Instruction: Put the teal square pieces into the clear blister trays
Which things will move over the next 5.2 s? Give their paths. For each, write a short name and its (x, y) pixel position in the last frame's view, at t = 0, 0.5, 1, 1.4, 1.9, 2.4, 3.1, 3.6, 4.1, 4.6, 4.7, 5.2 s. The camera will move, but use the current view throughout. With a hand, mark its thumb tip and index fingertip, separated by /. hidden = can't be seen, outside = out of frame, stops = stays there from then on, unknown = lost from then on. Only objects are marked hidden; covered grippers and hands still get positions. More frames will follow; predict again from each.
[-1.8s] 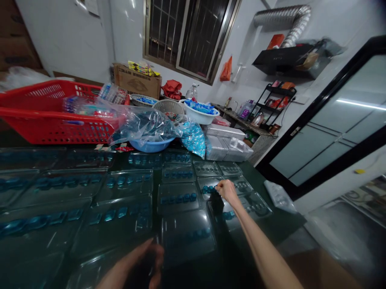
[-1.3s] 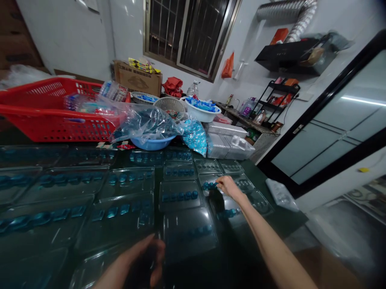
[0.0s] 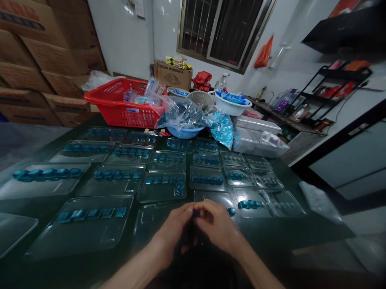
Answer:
handful of teal square pieces: (189, 233) (187, 232) (189, 234) (195, 233) (197, 226) (195, 225) (197, 235) (195, 239) (199, 233) (202, 237) (205, 238) (212, 240)
teal square piece: (195, 213) (194, 210) (198, 208) (207, 214) (263, 199) (259, 201) stops
teal square piece: hidden hidden hidden hidden hidden hidden (205, 217) (210, 223) (214, 217) (222, 219) (223, 218) (233, 225)
left hand: (196, 205)/(205, 213) (194, 206)/(198, 212) (196, 208)/(198, 218) (205, 209)/(209, 226) (205, 207)/(211, 217) (204, 206)/(209, 216) (202, 205)/(212, 216) (206, 216)/(212, 223) (210, 217)/(207, 216) (215, 219)/(212, 226) (216, 219)/(215, 230) (225, 219)/(226, 241)
right hand: (198, 218)/(193, 213) (198, 215)/(197, 211) (200, 214)/(200, 206) (214, 223)/(211, 216) (267, 198)/(267, 198) (263, 198)/(263, 198) (217, 231)/(211, 221) (215, 231)/(212, 226) (211, 225)/(212, 218) (217, 227)/(220, 221) (218, 225)/(219, 219) (233, 236)/(232, 229)

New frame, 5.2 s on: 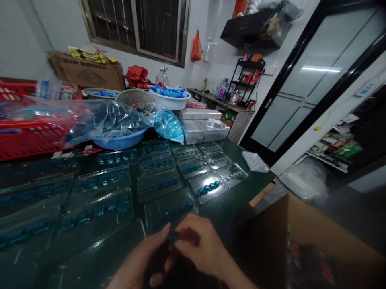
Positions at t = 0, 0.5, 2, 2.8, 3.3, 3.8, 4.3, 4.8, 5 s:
handful of teal square pieces: (158, 261) (151, 252) (147, 258) (131, 240) (121, 248) (114, 254) (112, 260) (115, 261) (119, 262)
teal square piece: (172, 234) (222, 181) (217, 182) (219, 185) stops
teal square piece: hidden hidden hidden hidden (137, 232) (136, 239) (137, 241) (140, 242) (142, 244)
left hand: (172, 227)/(176, 251) (163, 223)/(170, 233) (161, 228)/(167, 242) (133, 214)/(141, 213) (127, 224)/(133, 223) (135, 236)/(140, 234) (136, 244)/(138, 241) (140, 249)/(140, 242) (141, 252)/(144, 240)
right hand: (183, 241)/(180, 235) (223, 179)/(224, 179) (218, 182)/(217, 180) (162, 246)/(152, 226) (148, 241)/(137, 229) (141, 247)/(132, 240) (146, 246)/(138, 237) (148, 251)/(142, 241) (151, 249)/(147, 239)

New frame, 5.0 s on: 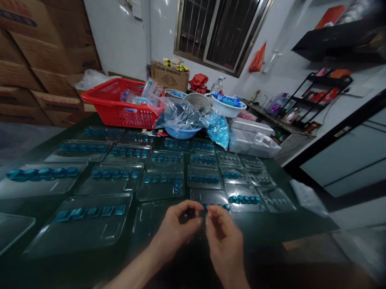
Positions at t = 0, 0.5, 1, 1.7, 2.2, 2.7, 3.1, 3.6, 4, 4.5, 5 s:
handful of teal square pieces: (187, 216) (189, 219) (193, 236) (197, 225) (197, 215) (196, 215) (190, 213) (189, 219) (191, 214) (192, 222) (191, 218)
teal square piece: (203, 213) (203, 214) (204, 220) (209, 213) (247, 172) (241, 174) stops
left hand: (203, 218)/(202, 211) (204, 216)/(209, 217) (207, 218)/(207, 226) (208, 207)/(205, 222) (202, 205)/(207, 200) (205, 199)/(205, 200) (200, 204)/(199, 197) (200, 205)/(197, 201) (202, 201)/(201, 195) (203, 206)/(202, 203) (205, 208)/(205, 207)
right hand: (209, 220)/(208, 211) (208, 223)/(204, 215) (213, 228)/(208, 219) (216, 221)/(212, 214) (247, 172)/(247, 170) (241, 172)/(243, 173) (238, 173)/(241, 175) (240, 174)/(241, 175) (242, 175)/(242, 169) (206, 212)/(203, 207) (206, 215)/(209, 209)

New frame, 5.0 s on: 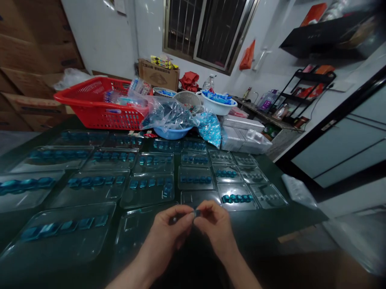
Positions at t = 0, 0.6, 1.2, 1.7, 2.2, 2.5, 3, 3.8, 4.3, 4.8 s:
handful of teal square pieces: (177, 226) (179, 229) (178, 231) (180, 231) (178, 233) (184, 233) (185, 220) (180, 219) (179, 219) (175, 221)
teal square piece: (196, 214) (193, 212) (191, 217) (191, 220) (197, 214) (199, 218) (237, 184) (238, 172) stops
left hand: (193, 214)/(193, 212) (190, 210)/(190, 214) (192, 212)/(190, 219) (192, 213)/(188, 221) (192, 213)/(189, 213) (196, 214)/(193, 216) (196, 204)/(198, 203) (194, 201)/(193, 202) (190, 200)/(191, 198) (187, 206)/(189, 205)
right hand: (195, 221)/(198, 214) (194, 221)/(195, 213) (194, 227)/(199, 231) (194, 227)/(202, 214) (203, 223)/(203, 218) (202, 230)/(199, 220) (238, 189)/(238, 185) (239, 170)/(241, 172) (238, 170)/(242, 173) (195, 211)/(191, 207)

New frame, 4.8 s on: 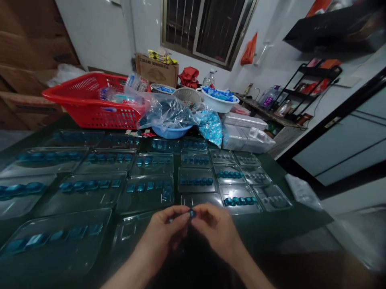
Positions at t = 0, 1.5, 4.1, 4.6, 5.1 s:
handful of teal square pieces: (174, 230) (174, 234) hidden hidden (152, 221)
teal square piece: (192, 214) (192, 224) (214, 155) stops
left hand: (188, 214)/(189, 211) (189, 226)/(193, 218) unknown
right hand: (196, 220)/(192, 215) (197, 227)/(196, 232) (214, 153)/(217, 155) stops

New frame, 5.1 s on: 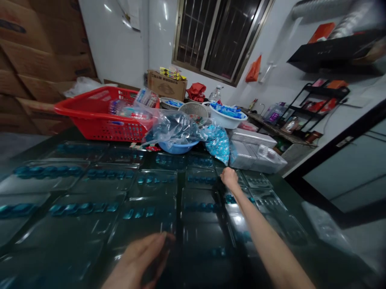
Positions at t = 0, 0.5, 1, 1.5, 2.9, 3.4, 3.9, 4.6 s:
handful of teal square pieces: (153, 267) outside hidden hidden hidden hidden (155, 259) outside
teal square piece: hidden (173, 248) (186, 260) (195, 282) (235, 174) (228, 173) (226, 176) hidden
left hand: (168, 231)/(170, 237) (167, 251)/(169, 255) (183, 263)/(183, 248) (193, 277)/(189, 278) unknown
right hand: (222, 172)/(226, 173) (181, 252)/(178, 242) (191, 278)/(184, 277) outside (235, 173)/(235, 173) (228, 172)/(230, 172) (229, 172)/(231, 171) outside/(191, 286)

